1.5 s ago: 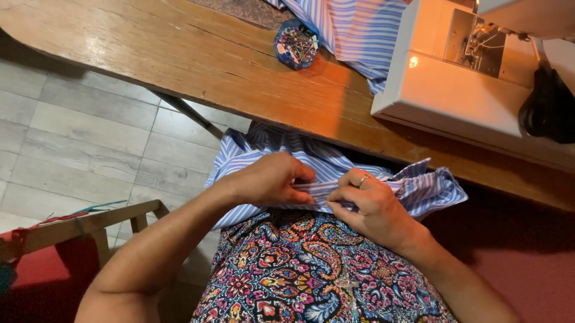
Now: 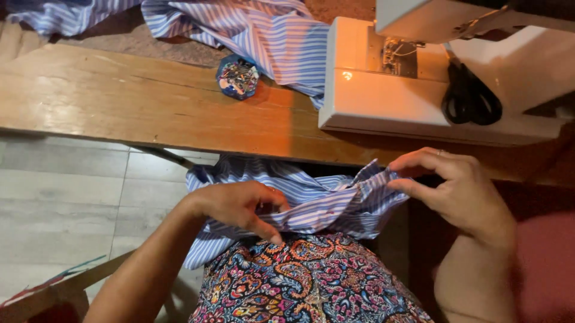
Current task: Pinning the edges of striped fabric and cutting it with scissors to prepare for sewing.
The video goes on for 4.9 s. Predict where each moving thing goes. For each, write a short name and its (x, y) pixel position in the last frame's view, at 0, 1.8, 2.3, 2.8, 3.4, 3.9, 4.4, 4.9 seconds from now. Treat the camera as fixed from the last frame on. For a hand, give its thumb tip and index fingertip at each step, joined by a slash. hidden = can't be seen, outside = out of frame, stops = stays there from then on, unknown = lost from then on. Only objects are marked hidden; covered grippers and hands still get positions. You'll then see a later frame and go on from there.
blue striped shirt: (310, 199) (139, 81) (270, 12) (165, 87) (136, 91) (132, 90) (132, 92) (147, 55)
blue pin container: (237, 77) hidden hidden hidden (235, 48) (259, 40) hidden hidden
striped fabric piece: (274, 40) (274, 40) (274, 40) (274, 40) (274, 40) outside outside outside
right hand: (391, 186)/(392, 172) outside outside (244, 11)/(245, 9) (241, 70)/(234, 54) (262, 26)/(251, 16) (215, 4)/(243, 5) outside

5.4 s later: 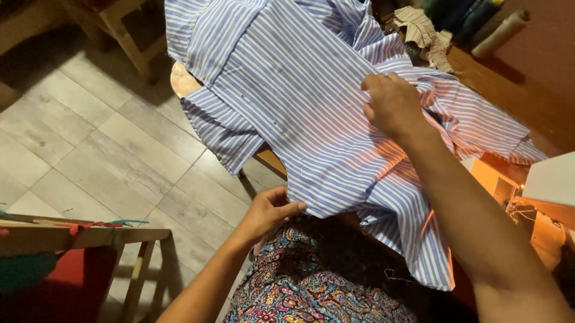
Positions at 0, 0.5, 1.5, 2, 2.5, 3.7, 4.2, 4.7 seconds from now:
blue striped shirt: (314, 121) (326, 120) (334, 129) (333, 130) (330, 134) (334, 126) (333, 128) (337, 139)
black-handled scissors: hidden hidden hidden hidden hidden (293, 261) (339, 249) (332, 283)
left hand: (309, 204)/(301, 201) (296, 201)/(292, 198) (286, 203)/(291, 179) (281, 204)/(288, 182) (272, 182)/(285, 186) (287, 148)/(289, 163) (290, 167)/(278, 176) (298, 183)/(301, 191)
right hand: (367, 104)/(366, 87) (459, 74)/(493, 19) unknown

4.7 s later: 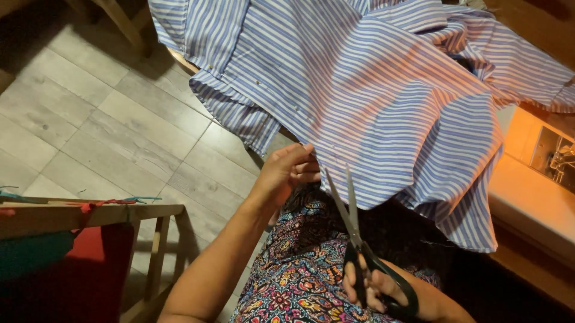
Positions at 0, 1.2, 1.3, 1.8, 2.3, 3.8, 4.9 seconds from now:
blue striped shirt: (355, 94) (351, 94) (351, 96) (351, 97) (350, 96) (339, 89) (342, 100)
black-handled scissors: (358, 249) (329, 212) (327, 212) (329, 213) (347, 236) (390, 89) (390, 89)
left hand: (312, 147)/(315, 156) (318, 149)/(315, 158) (316, 149)/(312, 159) (313, 155)/(307, 163) (307, 154)/(298, 160) (320, 178)/(319, 165) (310, 171)/(317, 161)
right hand: (374, 276)/(347, 286) (317, 223)/(312, 245) (317, 225)/(315, 243) (319, 229)/(323, 240) (346, 266)/(353, 274) (344, 125)/(344, 123) (324, 203)/(333, 190)

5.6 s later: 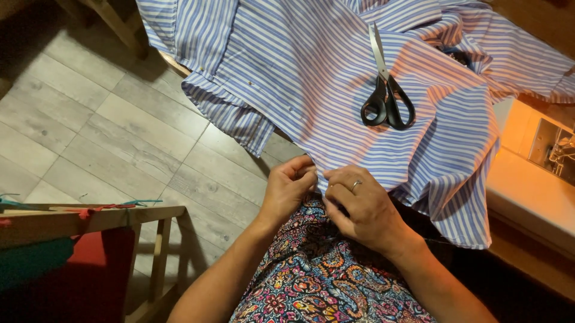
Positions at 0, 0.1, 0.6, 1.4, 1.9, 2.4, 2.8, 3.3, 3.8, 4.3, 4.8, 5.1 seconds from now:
black-handled scissors: (385, 83) (385, 83) (385, 83) (385, 83) (385, 83) (385, 83) (385, 83) (385, 83) (382, 82) (382, 85) (395, 104) (350, 174)
left hand: (318, 176)/(321, 158) (317, 176)/(321, 160) (322, 166)/(322, 167) (330, 166)/(333, 149) (325, 171)/(328, 159) (330, 168)/(331, 153) (328, 141)/(325, 154) (325, 138)/(312, 158) (330, 188)/(332, 172) (312, 192)/(326, 181) (317, 192)/(331, 187) (321, 188)/(328, 180)
right hand: (321, 195)/(328, 196) (319, 196)/(326, 195) (317, 198)/(324, 193) (345, 146)/(348, 142) (340, 148)/(341, 147) (338, 165)/(344, 163) (338, 163)/(342, 162) (333, 156)/(339, 157) (380, 109)/(402, 99) (371, 107)/(395, 104) (393, 131)/(394, 128) (345, 202)/(344, 194)

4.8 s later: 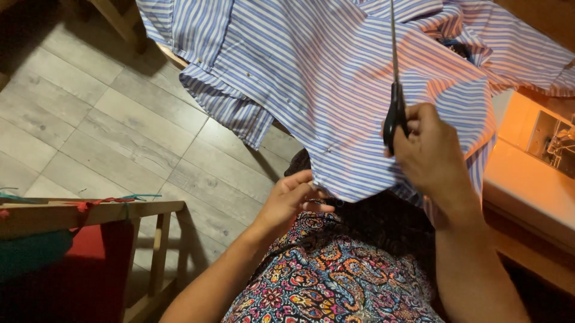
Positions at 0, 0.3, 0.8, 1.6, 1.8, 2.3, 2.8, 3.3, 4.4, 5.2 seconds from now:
black-handled scissors: (396, 97) (350, 168) (335, 229) (325, 201) (327, 204) (330, 206) (335, 207) (341, 209) (341, 193) (333, 183)
left hand: (317, 187)/(331, 182) (321, 183)/(328, 175) (298, 142)/(304, 145) (309, 140)/(296, 148) (310, 142)/(295, 151) (309, 142)/(296, 150) (308, 141)/(295, 152) (308, 141)/(301, 148) (307, 143)/(304, 148) (304, 146)/(303, 151)
right hand: (393, 125)/(394, 122) (345, 196)/(343, 189) (361, 247)/(330, 267) (321, 215)/(314, 230) (322, 218)/(317, 228) (324, 225)/(326, 234) (329, 229)/(334, 236) (336, 230)/(344, 236) (343, 216)/(356, 229) (337, 202)/(350, 213)

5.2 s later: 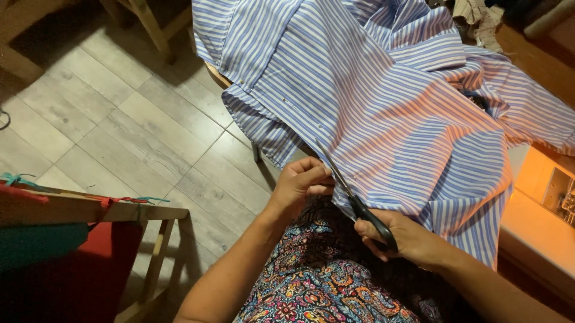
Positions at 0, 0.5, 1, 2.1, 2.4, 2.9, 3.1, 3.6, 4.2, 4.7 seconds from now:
blue striped shirt: (368, 118) (363, 115) (361, 116) stops
black-handled scissors: (358, 206) (348, 191) (347, 187) (327, 167) (323, 166) (319, 160) (315, 155) (309, 151) (304, 142) (299, 135)
left hand: (330, 169)/(328, 173) (327, 172)/(324, 173) (324, 174)/(320, 177) (318, 178)/(315, 181) (318, 180)/(314, 183) (316, 183)/(315, 181) (315, 183)/(315, 181) (316, 182)/(311, 184) stops
right hand: (356, 225)/(367, 238) (346, 209)/(356, 222) (348, 208)/(362, 222) (330, 185)/(344, 198) (326, 184)/(340, 197) (324, 177)/(337, 192) (316, 170)/(328, 185) (311, 166)/(323, 181) (302, 155)/(325, 169) (297, 151)/(321, 165)

